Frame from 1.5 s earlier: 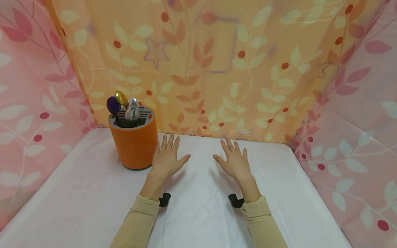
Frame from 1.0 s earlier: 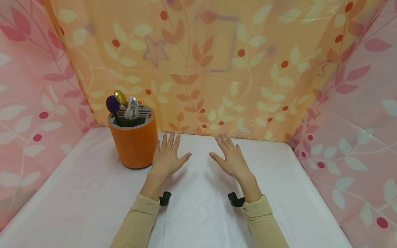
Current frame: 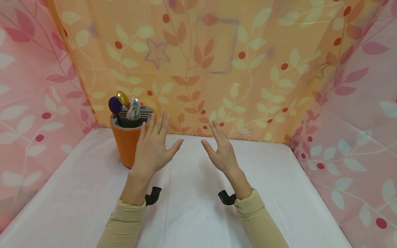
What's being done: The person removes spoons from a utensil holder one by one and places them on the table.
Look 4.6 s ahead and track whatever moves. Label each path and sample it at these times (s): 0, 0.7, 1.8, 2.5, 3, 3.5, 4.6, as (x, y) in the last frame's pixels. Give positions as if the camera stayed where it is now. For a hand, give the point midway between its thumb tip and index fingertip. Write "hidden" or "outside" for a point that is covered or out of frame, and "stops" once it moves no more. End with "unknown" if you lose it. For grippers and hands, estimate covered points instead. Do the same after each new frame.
orange utensil holder: (128, 143) (128, 143) (135, 143) (144, 145) (162, 149) (183, 155) (192, 158)
left hand: (174, 128) (115, 117) (116, 122) (127, 124) (147, 127) (171, 132) (179, 135)
right hand: (205, 132) (164, 131) (148, 121) (157, 124) (177, 127) (199, 132) (208, 132)

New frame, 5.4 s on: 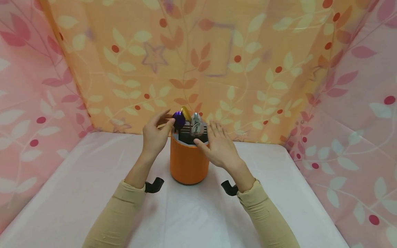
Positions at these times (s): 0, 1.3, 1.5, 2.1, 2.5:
dark purple spoon: (178, 121) (176, 121) (172, 119) (155, 113) (138, 112)
left hand: (171, 115) (171, 116) (169, 114) (151, 103) (128, 96)

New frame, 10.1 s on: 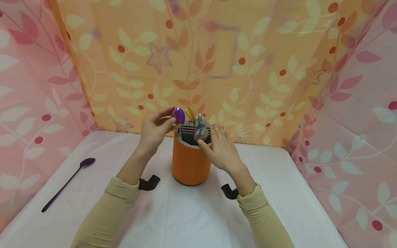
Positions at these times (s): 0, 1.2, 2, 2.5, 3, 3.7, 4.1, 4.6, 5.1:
iridescent rainbow spoon: (179, 118) (144, 108) (133, 136) (115, 153) (98, 169) (88, 176) (87, 176) (87, 177) (91, 177)
left hand: (174, 114) (126, 95) (123, 119) unknown

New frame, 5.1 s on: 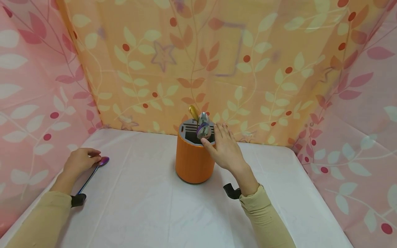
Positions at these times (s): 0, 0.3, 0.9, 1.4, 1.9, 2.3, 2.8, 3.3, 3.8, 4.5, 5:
silver spoon with black handle: (205, 131) (205, 131) (205, 131) (205, 131) (205, 131) (205, 131) (206, 131) (203, 130) (195, 125) (168, 114) (148, 111)
left hand: (97, 157) (98, 152) (121, 127) (151, 120) (182, 127) (198, 129) (201, 130) (198, 129) (189, 121) (155, 105) (124, 98)

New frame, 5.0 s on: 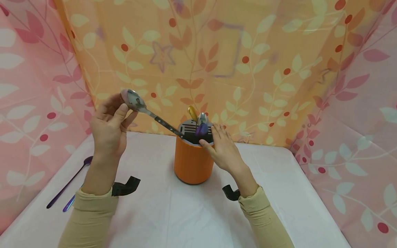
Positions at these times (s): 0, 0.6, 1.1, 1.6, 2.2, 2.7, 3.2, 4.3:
silver spoon with black handle: (148, 112) (134, 129) (124, 149) (107, 172) (103, 178) stops
left hand: (123, 98) (118, 112) (119, 130) (112, 147) (108, 156) (107, 157) (106, 157) (128, 133)

